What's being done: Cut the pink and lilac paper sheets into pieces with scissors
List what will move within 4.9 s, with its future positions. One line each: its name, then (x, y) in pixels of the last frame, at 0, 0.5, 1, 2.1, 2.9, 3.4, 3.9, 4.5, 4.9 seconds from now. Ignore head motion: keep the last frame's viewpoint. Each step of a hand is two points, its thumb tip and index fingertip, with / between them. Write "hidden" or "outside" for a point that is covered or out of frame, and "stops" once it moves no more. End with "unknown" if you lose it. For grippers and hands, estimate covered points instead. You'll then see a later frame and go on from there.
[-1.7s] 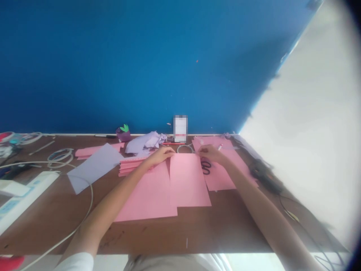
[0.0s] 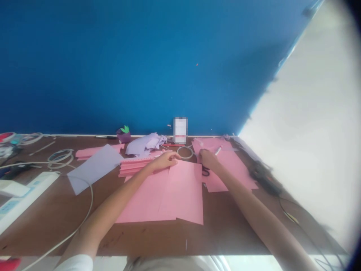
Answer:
thin lilac paper strip: hidden hidden (194, 151) (201, 145) (193, 162) (192, 156) (194, 163) (189, 159) hidden
right hand: (202, 157)/(200, 156) (198, 156)/(198, 153) (200, 156)/(197, 152) (202, 140)/(202, 138) (186, 156)/(188, 160) (188, 149)/(190, 154) (184, 154)/(185, 153) (185, 155)/(185, 156) (186, 156)/(185, 157)

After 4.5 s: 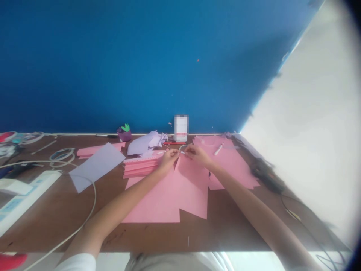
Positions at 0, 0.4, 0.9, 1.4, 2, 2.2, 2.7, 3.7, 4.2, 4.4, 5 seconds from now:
pink paper sheet: (191, 185) (191, 185) (191, 184) (190, 185) (190, 185) (190, 186) (190, 186) (190, 186) (186, 181) (185, 180) (185, 179)
right hand: (186, 153)/(186, 154) (187, 154)/(186, 155) (187, 154)/(186, 155) (188, 154)/(186, 155) (188, 154)/(187, 155) (188, 154)/(187, 155) (189, 154)/(187, 155) (188, 154)/(187, 156) (189, 154)/(186, 153) (193, 154)/(192, 155) (196, 154)/(198, 157)

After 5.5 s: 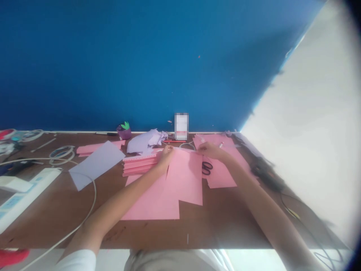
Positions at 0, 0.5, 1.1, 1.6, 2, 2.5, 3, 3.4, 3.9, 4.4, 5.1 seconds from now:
pink paper sheet: (185, 175) (185, 175) (185, 174) (185, 174) (185, 174) (188, 180) (194, 182) (195, 177) (197, 174) (197, 172) (200, 172)
left hand: (174, 152)/(174, 149) (173, 152)/(173, 148) (172, 152)/(172, 148) (173, 152)/(172, 147) (175, 149)/(172, 141) (184, 154)/(184, 152) (183, 159)/(181, 156) (184, 158)/(183, 155) (184, 156)/(184, 152) (183, 153)/(184, 150) (185, 157)/(185, 154)
right hand: (198, 152)/(201, 155) (197, 151)/(198, 153) (199, 151)/(199, 153) (197, 150)/(199, 151) (196, 149)/(198, 150) (193, 152)/(194, 153) (194, 150)/(195, 151) (195, 146)/(194, 147) (194, 145)/(197, 147) (195, 143)/(196, 146) (193, 144)/(194, 147)

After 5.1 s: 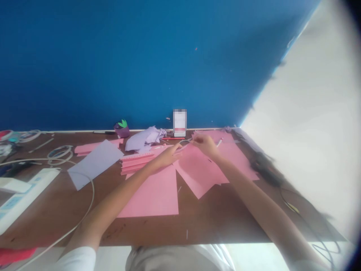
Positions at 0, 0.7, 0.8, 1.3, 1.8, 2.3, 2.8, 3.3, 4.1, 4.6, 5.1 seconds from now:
left hand: (183, 154)/(184, 151) (182, 149)/(187, 148) stops

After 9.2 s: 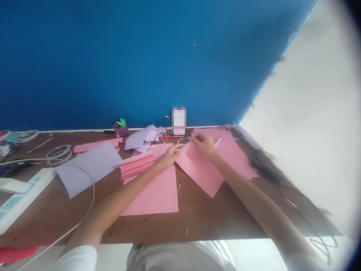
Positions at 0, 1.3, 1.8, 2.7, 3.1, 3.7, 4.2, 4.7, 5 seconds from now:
pink paper sheet: (202, 166) (196, 173) (193, 176) (184, 171) (180, 165) (175, 154) (185, 168) (172, 165) (171, 166)
black-handled scissors: hidden hidden (206, 163) (201, 162) (201, 162) (203, 155) (199, 142) (193, 144) (197, 143)
left hand: (183, 152)/(185, 146) (181, 148)/(179, 152) (181, 150)/(178, 154) (173, 150)/(177, 151) unknown
right hand: (193, 138)/(195, 139) (187, 143)/(188, 138) (187, 144)/(188, 138) (207, 161)/(201, 157) (209, 165)/(201, 160) (204, 158)/(197, 151) (198, 141)/(193, 138) (193, 147)/(189, 142) (197, 147)/(192, 139)

